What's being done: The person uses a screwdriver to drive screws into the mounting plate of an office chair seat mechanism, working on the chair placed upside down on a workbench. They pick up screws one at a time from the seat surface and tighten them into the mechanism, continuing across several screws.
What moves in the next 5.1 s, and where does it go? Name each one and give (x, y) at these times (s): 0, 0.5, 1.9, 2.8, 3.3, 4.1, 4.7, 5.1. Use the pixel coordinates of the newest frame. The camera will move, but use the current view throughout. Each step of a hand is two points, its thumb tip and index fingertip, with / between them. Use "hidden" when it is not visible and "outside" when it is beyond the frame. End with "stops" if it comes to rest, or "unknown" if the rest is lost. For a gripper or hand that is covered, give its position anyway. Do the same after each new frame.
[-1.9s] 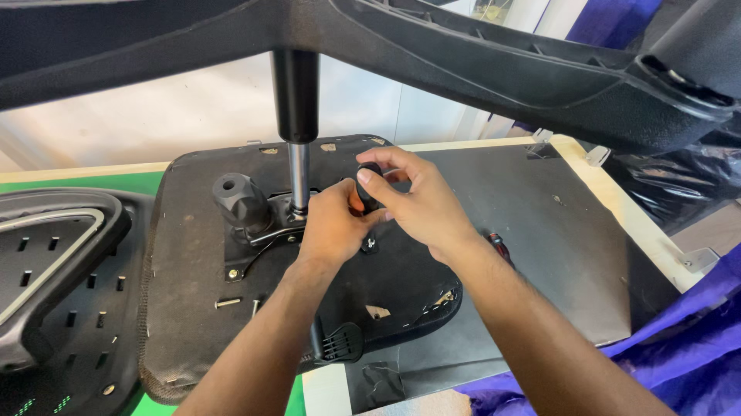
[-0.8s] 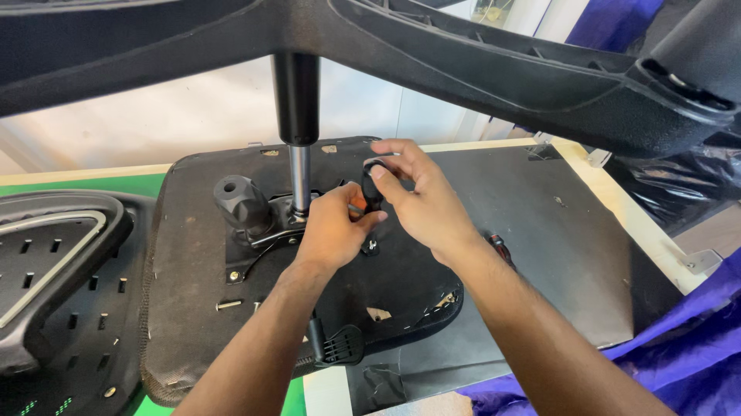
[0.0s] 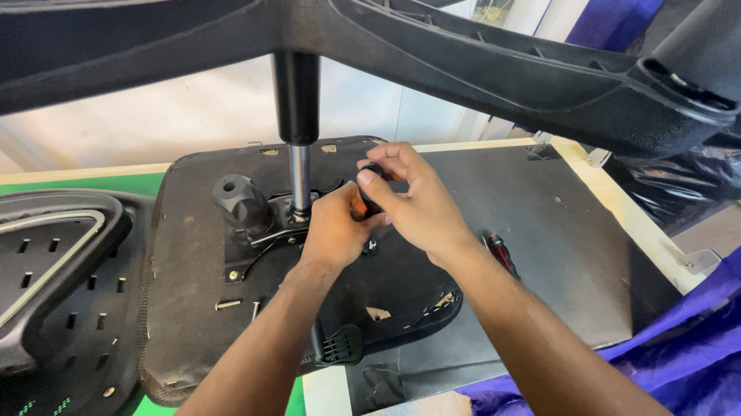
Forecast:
black-handled screwdriver: (370, 196) (376, 196) (384, 197) (390, 191) (379, 178) (226, 214) (240, 237) (239, 239)
metal screw: (372, 245) (374, 242) (374, 240) (344, 245) (326, 248) (224, 293) (214, 316) (214, 316)
left hand: (391, 220)/(358, 215) (379, 250)/(371, 226) (374, 248)/(371, 242) (378, 246)/(365, 243) (342, 245)/(335, 240) (254, 289)/(246, 274) (238, 266)/(230, 238) (242, 262)/(236, 232)
right hand: (367, 179)/(371, 160) (381, 174)/(367, 154) (398, 173)/(382, 154) (396, 168)/(393, 139) (401, 143)/(410, 107) (224, 201)/(237, 157) (230, 229)/(239, 193) (225, 231)/(231, 194)

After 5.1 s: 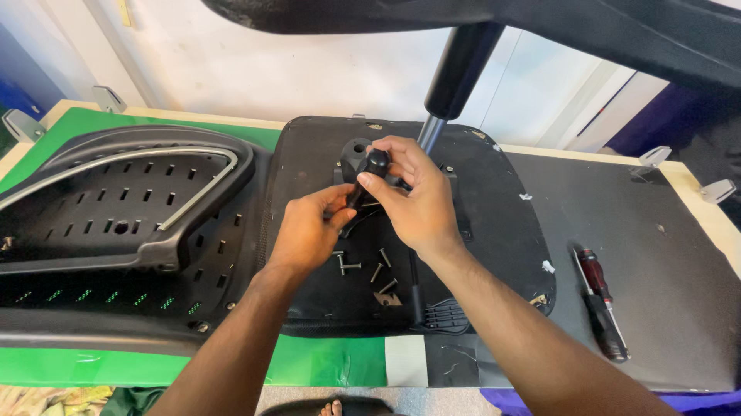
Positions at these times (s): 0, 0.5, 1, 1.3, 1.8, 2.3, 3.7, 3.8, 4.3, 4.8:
left hand: (353, 213)/(350, 186) (357, 215)/(357, 188) (360, 211)/(363, 186) (362, 211)/(358, 197) (369, 211)/(364, 183) (368, 212)/(360, 199) (367, 210)/(342, 196) (361, 208)/(351, 189) (367, 208)/(338, 201) (361, 204)/(347, 192)
right hand: (362, 178)/(373, 146) (364, 186)/(374, 155) (369, 189)/(369, 156) (367, 185)/(368, 157) (375, 179)/(366, 155) (369, 179)/(376, 159) (366, 165)/(359, 146) (365, 165)/(361, 154) (356, 161)/(347, 153) (358, 160)/(356, 151)

